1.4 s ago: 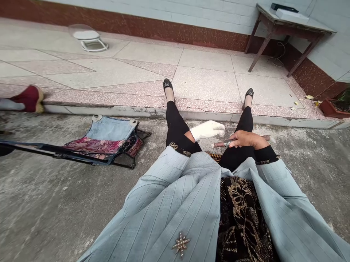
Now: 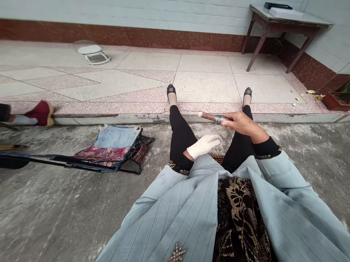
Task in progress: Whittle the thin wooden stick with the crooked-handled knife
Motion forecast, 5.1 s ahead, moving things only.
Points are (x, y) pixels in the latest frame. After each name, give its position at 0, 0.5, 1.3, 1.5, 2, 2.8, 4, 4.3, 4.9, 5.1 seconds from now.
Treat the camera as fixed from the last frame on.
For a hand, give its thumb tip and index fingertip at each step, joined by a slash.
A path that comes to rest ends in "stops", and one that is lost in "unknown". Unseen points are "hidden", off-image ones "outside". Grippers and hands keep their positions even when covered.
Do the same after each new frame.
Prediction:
wooden stick wound with wire: (223, 120) (226, 130) (230, 119) (230, 133) (231, 122) (230, 141) (233, 136) (232, 130) (233, 129) (233, 142)
left hand: (221, 141)/(220, 145) (213, 135)/(213, 136) (221, 144)/(220, 147) (218, 135)/(217, 136) unknown
right hand: (221, 123)/(222, 125) (222, 133)/(224, 132) (226, 121)/(229, 124) (227, 136)/(228, 136) (230, 126)/(227, 126) (228, 144)/(229, 146) (230, 141)/(233, 141) (231, 135)/(228, 136) (229, 130)/(232, 132) (231, 146)/(234, 147)

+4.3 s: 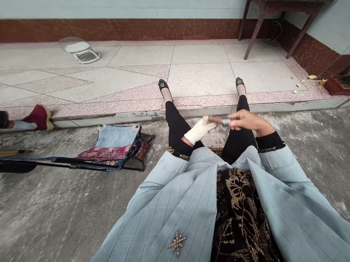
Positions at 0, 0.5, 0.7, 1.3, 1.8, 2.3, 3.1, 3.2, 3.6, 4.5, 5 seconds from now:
wooden stick wound with wire: (229, 122) (231, 122) (232, 134) (230, 114) (233, 129) (231, 114) (231, 116) (231, 113) (231, 123) (230, 114) (231, 134)
left hand: (220, 125)/(219, 129) (224, 136)/(221, 139) (223, 136)/(221, 139) (224, 135)/(223, 139) (222, 134)/(220, 138) (224, 132)/(222, 138) (220, 128)/(219, 133) (222, 133)/(220, 138) (222, 134)/(220, 137) (222, 128)/(222, 133) (221, 131)/(221, 133)
right hand: (228, 127)/(225, 128) (227, 123)/(230, 124) (229, 138)/(232, 139) (227, 116)/(229, 119) (229, 132)/(232, 133) (229, 117)/(230, 120) (230, 121)/(229, 124) (229, 116)/(231, 120) (228, 125)/(231, 126) (227, 115)/(230, 119) (229, 136)/(232, 138)

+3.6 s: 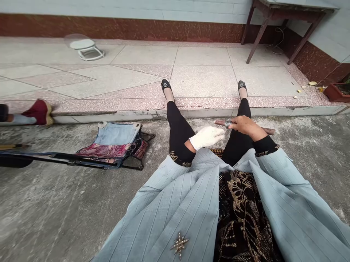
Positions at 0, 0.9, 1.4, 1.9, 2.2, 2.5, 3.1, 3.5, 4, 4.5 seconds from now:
wooden stick wound with wire: (233, 125) (232, 116) (232, 136) (234, 114) (232, 126) (231, 139) (229, 118) (230, 117) (233, 132) (225, 100)
left hand: (223, 137)/(221, 139) (224, 130)/(223, 135) (223, 133)/(222, 135) (224, 134)/(223, 139) (224, 137)/(222, 140) (219, 130)/(219, 133) (221, 132)/(218, 135) (223, 124)/(221, 129) (220, 127)/(218, 130) (218, 125)/(216, 129)
right hand: (229, 127)/(232, 129) (229, 118)/(232, 122) (231, 138)/(233, 140) (232, 116)/(234, 120) (230, 128)/(232, 129) (230, 142)/(228, 143) (226, 121)/(228, 122) (230, 121)/(227, 123) (232, 134)/(232, 136) (221, 102)/(222, 105)

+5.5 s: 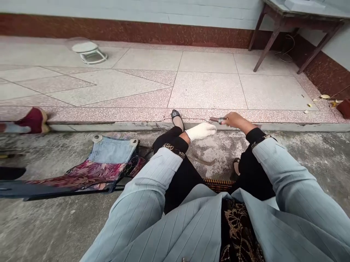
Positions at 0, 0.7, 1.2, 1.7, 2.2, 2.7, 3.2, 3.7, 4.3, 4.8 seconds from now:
wooden stick wound with wire: (225, 121) (224, 117) (223, 124) (225, 119) (224, 136) (227, 127) (227, 117) (227, 142) (227, 127) (227, 141)
small curved brown piece: (204, 162) (206, 155) (208, 152) (209, 154) (209, 153) (209, 155) (213, 150) (209, 148) (212, 151) (212, 151)
left hand: (216, 132)/(214, 136) (220, 133)/(218, 137) (217, 128)/(217, 132) (218, 132)/(217, 135) (217, 131)/(218, 134) (220, 138)/(218, 141) (221, 132)/(220, 137) (221, 136)/(220, 140) (223, 141)/(222, 144) (221, 138)/(219, 143)
right hand: (221, 124)/(224, 124) (221, 118)/(223, 122) (224, 126)/(221, 129) (223, 120)/(226, 123) (225, 137)/(223, 139) (223, 131)/(228, 131) (226, 116)/(228, 124) (228, 142)/(233, 143) (223, 128)/(230, 130) (226, 142)/(234, 142)

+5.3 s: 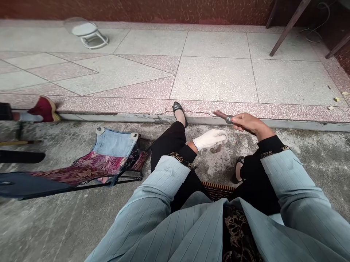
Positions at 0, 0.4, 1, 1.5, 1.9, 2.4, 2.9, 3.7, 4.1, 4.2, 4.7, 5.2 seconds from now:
wooden stick wound with wire: (231, 120) (234, 147) (232, 123) (233, 147) (232, 119) (236, 141) (235, 132) (235, 144) (233, 120) (233, 125) (235, 142) (234, 120)
left hand: (228, 137)/(226, 142) (225, 143)/(222, 146) (226, 133)/(226, 138) (226, 142)/(225, 145) (229, 138)/(228, 143) (228, 146)/(225, 150) (227, 136)/(226, 140) (227, 139)/(226, 141) (229, 140)/(229, 145) (229, 142)/(228, 146) (223, 134)/(222, 137) (230, 142)/(229, 147)
right hand: (229, 120)/(236, 127) (233, 151)/(241, 149) (230, 124)/(233, 130) (232, 149)/(239, 149) (228, 120)/(233, 126) (233, 144)/(244, 144) (234, 134)/(237, 137) (235, 148)/(241, 149) (229, 120)/(234, 126) (228, 127)/(235, 130) (234, 145)/(241, 147) (230, 122)/(237, 127)

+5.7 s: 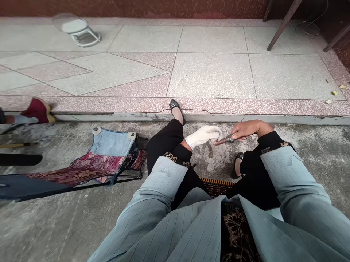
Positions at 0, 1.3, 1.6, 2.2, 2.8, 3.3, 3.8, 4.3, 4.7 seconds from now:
wooden stick wound with wire: (232, 138) (230, 115) (233, 130) (226, 124) (232, 122) (229, 128) (230, 115) (234, 132) (229, 125)
right hand: (231, 140)/(240, 141) (226, 114)/(231, 122) (228, 132)/(237, 134) (224, 124)/(230, 130) (227, 125)/(233, 125) (227, 132)/(231, 135) (225, 111)/(228, 119) (228, 136)/(239, 137) (227, 126)/(229, 131)

